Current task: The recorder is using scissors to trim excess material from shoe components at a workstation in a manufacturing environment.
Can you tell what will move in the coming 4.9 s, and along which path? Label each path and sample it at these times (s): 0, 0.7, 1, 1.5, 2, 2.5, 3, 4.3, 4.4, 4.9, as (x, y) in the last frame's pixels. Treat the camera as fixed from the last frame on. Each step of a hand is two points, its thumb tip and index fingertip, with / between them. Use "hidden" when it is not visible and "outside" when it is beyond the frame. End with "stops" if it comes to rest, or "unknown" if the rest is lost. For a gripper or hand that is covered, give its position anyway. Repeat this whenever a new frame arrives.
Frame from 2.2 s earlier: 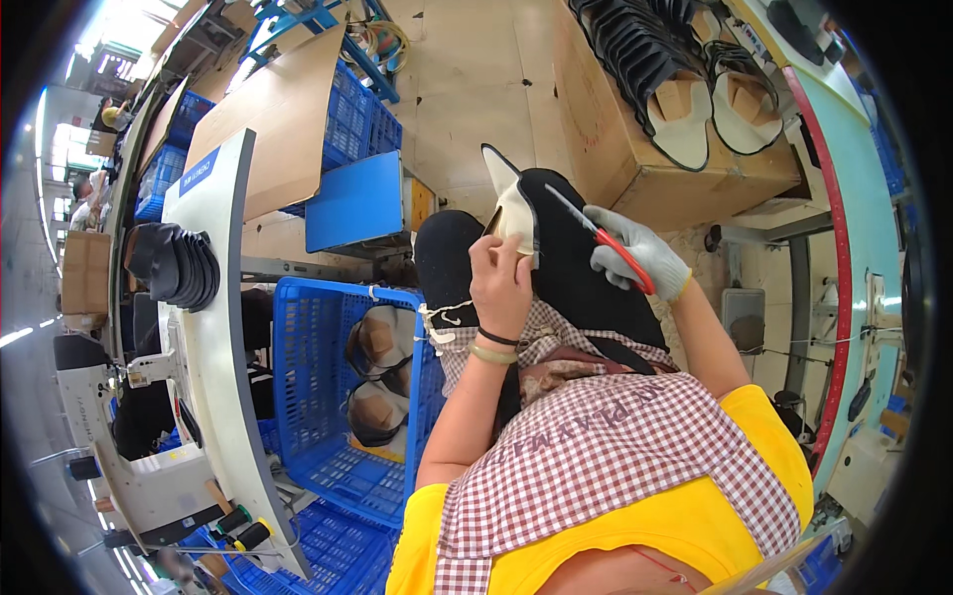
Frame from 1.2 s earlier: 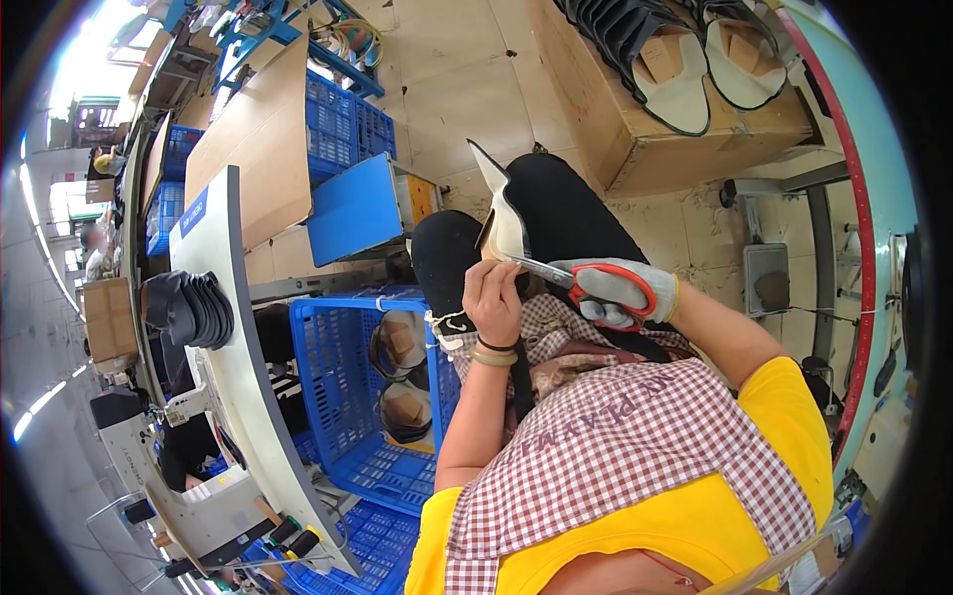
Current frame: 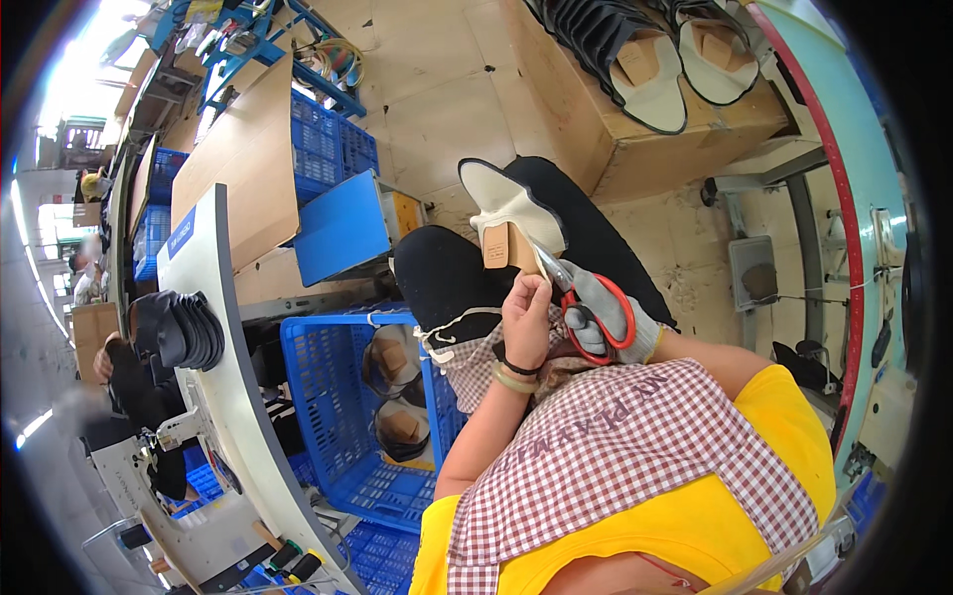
red-handled scissors: (576, 299) (586, 289) (598, 300) (592, 296) (594, 290) (594, 286) (585, 282) (586, 267) (584, 263) (578, 254)
black shoe upper with cream lining: (514, 223) (526, 234) (528, 251) (521, 248) (526, 246) (526, 247) (524, 246) (537, 225) stops
left hand: (545, 283)/(547, 286) (560, 335)/(555, 334) (556, 359)/(551, 357) (526, 278)/(521, 279) (545, 281)/(537, 282) (550, 283)/(544, 286) (559, 293)/(551, 295) (527, 231)/(519, 224) (524, 231)/(517, 225) (509, 234)/(511, 235)
right hand: (579, 276)/(554, 272) (588, 272)/(569, 273) (596, 287)/(579, 280) (595, 291)/(577, 280) (597, 282)/(578, 279) (597, 281)/(578, 277) (584, 265)/(576, 284) (594, 245)/(582, 272) (590, 247)/(582, 269) (575, 251)/(564, 255)

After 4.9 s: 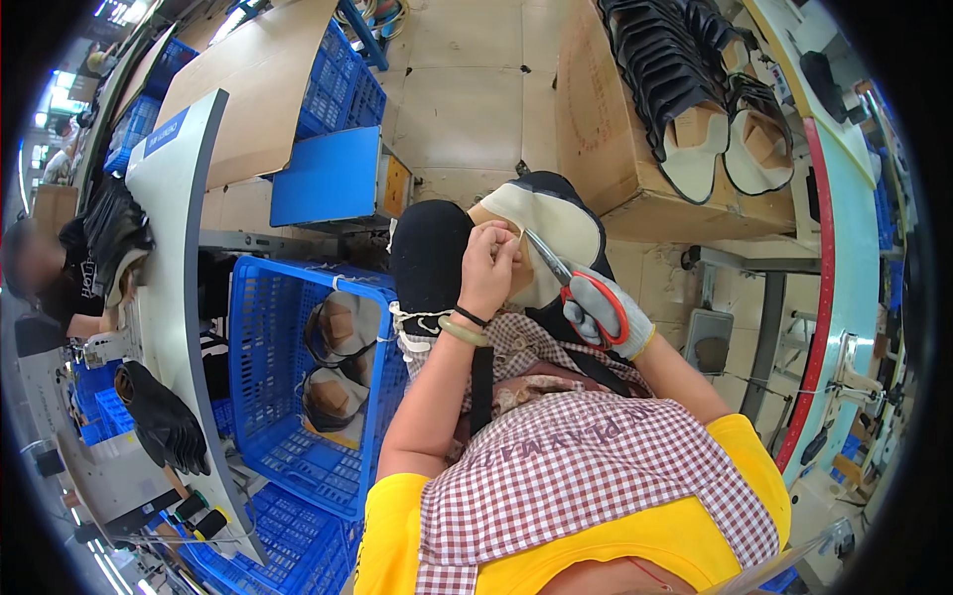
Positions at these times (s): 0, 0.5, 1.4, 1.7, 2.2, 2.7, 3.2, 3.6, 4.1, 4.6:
red-handled scissors: (575, 284) (577, 277) (572, 250) (565, 245) (548, 245) (550, 246) (554, 239) (514, 260) (526, 283) (546, 324)
black shoe upper with cream lining: (542, 238) (543, 236) (540, 237) (535, 237) (532, 228) (535, 236) (528, 239) (490, 217) (492, 232) (504, 260)
left hand: (510, 241)/(511, 243) (513, 238)/(513, 241) (520, 251)/(518, 251) (524, 265)/(522, 264) (514, 269)/(512, 269) (495, 209)/(477, 213) (494, 205)/(491, 216) (452, 235)/(457, 243) (472, 268)/(476, 272) (514, 319)/(512, 318)
right hand: (575, 281)/(560, 280) (579, 273)/(561, 271) (568, 247)/(554, 241) (559, 235)/(549, 245) (540, 229)/(533, 242) (541, 233)/(528, 227) (551, 226)/(545, 240) (523, 238)/(510, 260) (531, 274)/(502, 268) (557, 317)/(525, 304)

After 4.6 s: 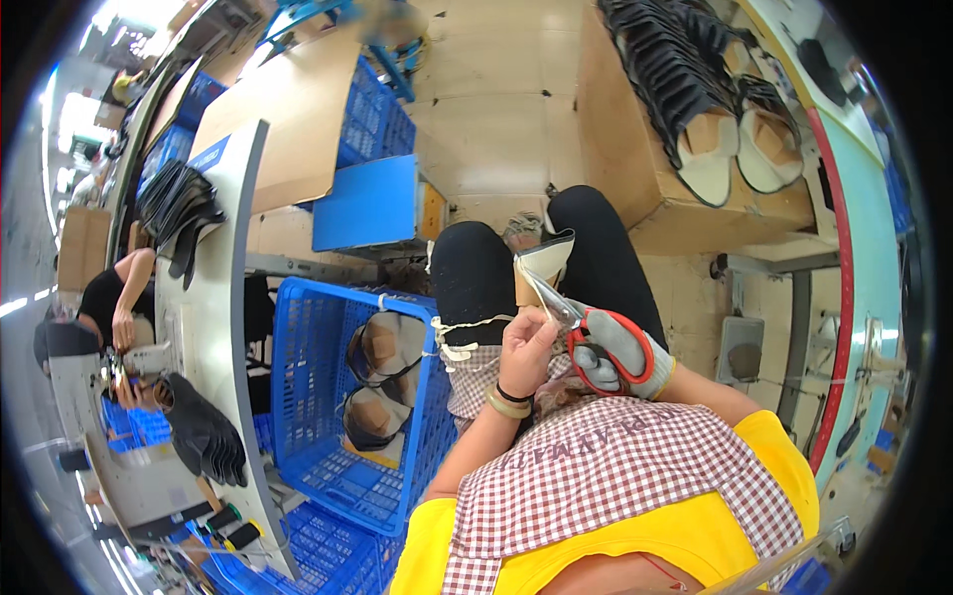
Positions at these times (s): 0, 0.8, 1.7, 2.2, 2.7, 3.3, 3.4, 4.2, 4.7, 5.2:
red-handled scissors: (584, 327) (636, 289) (641, 264) (578, 187) (652, 192) (745, 244) (735, 234) (741, 204) (739, 223) (740, 213)
black shoe upper with cream lining: (542, 271) (585, 277) (595, 284) (644, 334) (569, 262) (725, 181) (731, 171) (725, 159) (719, 155) (727, 161)
left hand: (553, 326)/(551, 326) (443, 300)/(446, 287) (595, 298)/(584, 269) (633, 332)/(659, 289) (533, 282)/(533, 251) (689, 180)/(690, 131) (696, 190)/(704, 150) (658, 196)/(675, 170) (659, 181)/(672, 172) (690, 191)/(688, 151)
right hand: (594, 318)/(563, 310) (650, 264)/(630, 295) (647, 255)/(628, 257) (620, 239)/(578, 226) (627, 218)/(629, 177) (727, 226)/(746, 220) (726, 221)/(742, 216) (736, 205)/(753, 187) (734, 229)/(743, 209) (732, 212)/(751, 196)

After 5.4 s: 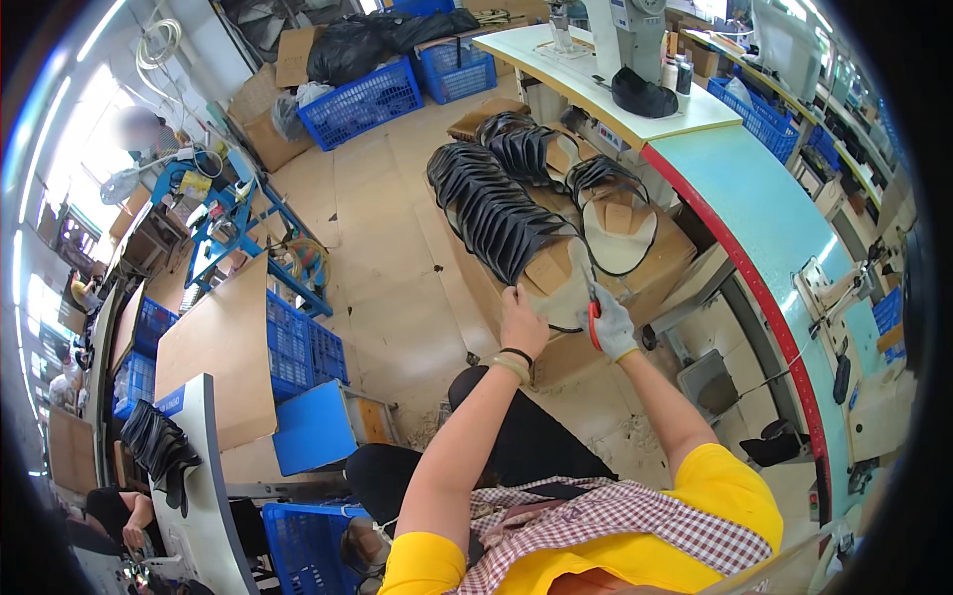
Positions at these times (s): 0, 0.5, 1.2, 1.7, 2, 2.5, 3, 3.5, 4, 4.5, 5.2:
red-handled scissors: (593, 305) (601, 288) (472, 395) (455, 408) (448, 411) (472, 398) (464, 391) (462, 361) (488, 353) (509, 345) (518, 462)
black shoe upper with cream lining: (363, 544) (363, 544) (363, 544) (366, 544) (394, 537) (314, 569) (365, 483) (422, 447) (459, 426) (419, 427) (415, 427)
left hand: (540, 317)/(516, 285) (513, 315)/(508, 291) (397, 561)/(400, 562) (371, 543)/(359, 538) (406, 530)/(402, 534) (347, 588)/(341, 587) (340, 489)/(342, 472) (389, 458)/(408, 440) (477, 467)/(466, 460) (457, 456)/(454, 454) (444, 462)/(444, 458)
right hand: (584, 312)/(593, 284) (601, 289)/(609, 271) (471, 405)/(461, 373) (458, 409)/(439, 385) (458, 415)/(433, 395) (466, 406)/(459, 374) (452, 412)/(447, 369) (448, 370)/(455, 339) (473, 363)/(487, 339) (488, 355)/(502, 331) (522, 458)/(500, 455)

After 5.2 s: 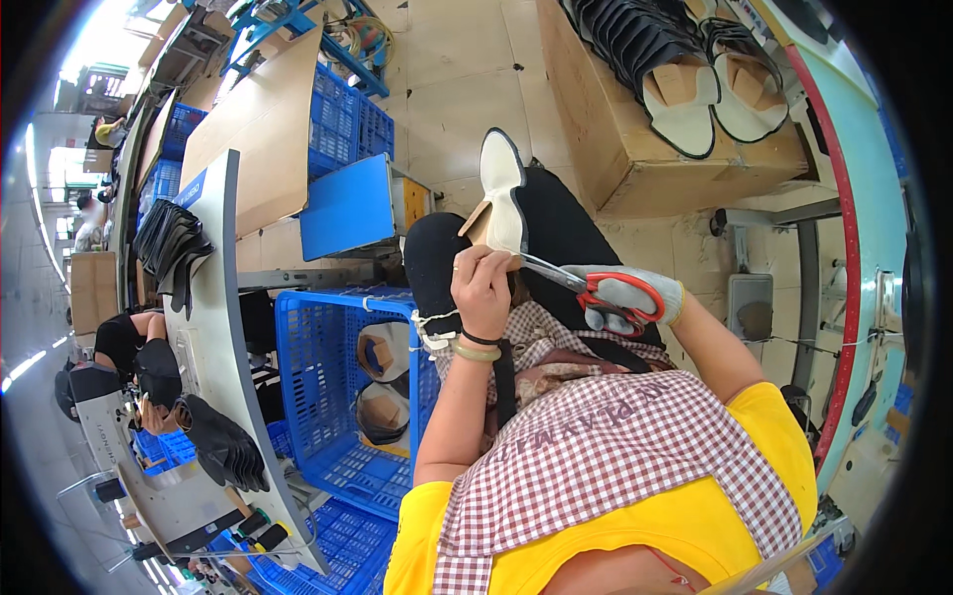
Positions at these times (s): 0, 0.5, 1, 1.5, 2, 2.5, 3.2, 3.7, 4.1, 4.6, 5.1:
red-handled scissors: (591, 287) (573, 290) (568, 295) (567, 300) (576, 282) (593, 304) (598, 297) (592, 281) (574, 262) (579, 273) (592, 279)
black shoe upper with cream lining: (499, 201) (499, 201) (510, 199) (510, 208) (519, 219) (530, 247) (538, 242) (540, 240) (533, 231) (549, 244) (546, 229)
left hand: (503, 262)/(505, 257) (505, 263)/(504, 259) (509, 258)/(513, 260) (535, 276)/(537, 276) (547, 315)/(544, 314) (505, 324)/(504, 327) (546, 278)/(539, 278) (557, 287)/(553, 286) (569, 307)/(563, 302) (520, 244)/(509, 241) (524, 224)/(523, 226)
right hand: (604, 283)/(568, 271) (577, 271)/(548, 272) (575, 274)/(548, 283) (575, 278)/(551, 283) (583, 263)/(564, 277) (599, 296)/(580, 284) (604, 285)/(578, 281) (591, 270)/(572, 267) (570, 247)/(554, 250) (596, 246)/(572, 274) (615, 263)/(587, 292)

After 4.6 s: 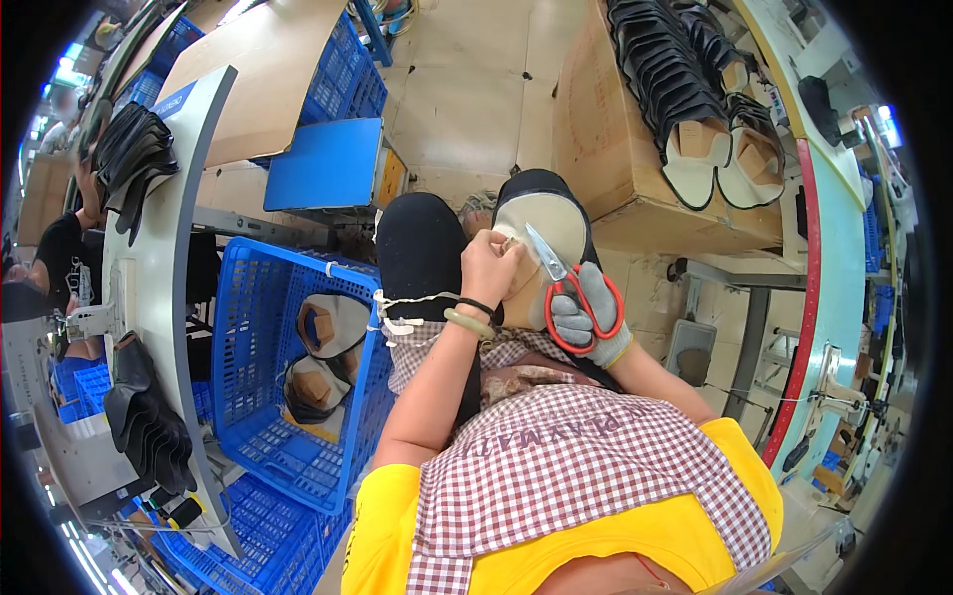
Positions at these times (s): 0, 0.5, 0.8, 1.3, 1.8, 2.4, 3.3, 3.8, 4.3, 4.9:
red-handled scissors: (569, 286) (583, 294) (571, 294) (564, 282) (574, 294) (573, 280) (541, 262) (541, 266) (522, 273) (532, 294)
black shoe upper with cream lining: (539, 250) (546, 235) (543, 235) (544, 233) (542, 251) (539, 246) (542, 244) (543, 249) (514, 232) (508, 225)
left hand: (512, 244)/(500, 237) (527, 225)/(525, 226) (522, 228)/(522, 231) (533, 236)/(529, 236) (523, 264)/(519, 264) (522, 274)/(520, 276) (503, 289)/(501, 292) (489, 227)/(477, 231) (461, 240)/(460, 253) (494, 276)/(492, 287)
right hand: (590, 264)/(563, 285) (608, 284)/(574, 305) (582, 286)/(565, 304) (572, 268)/(560, 283) (579, 281)/(562, 289) (574, 263)/(568, 283) (547, 245)/(536, 263) (542, 251)/(534, 267) (534, 262)/(509, 268) (537, 285)/(506, 270)

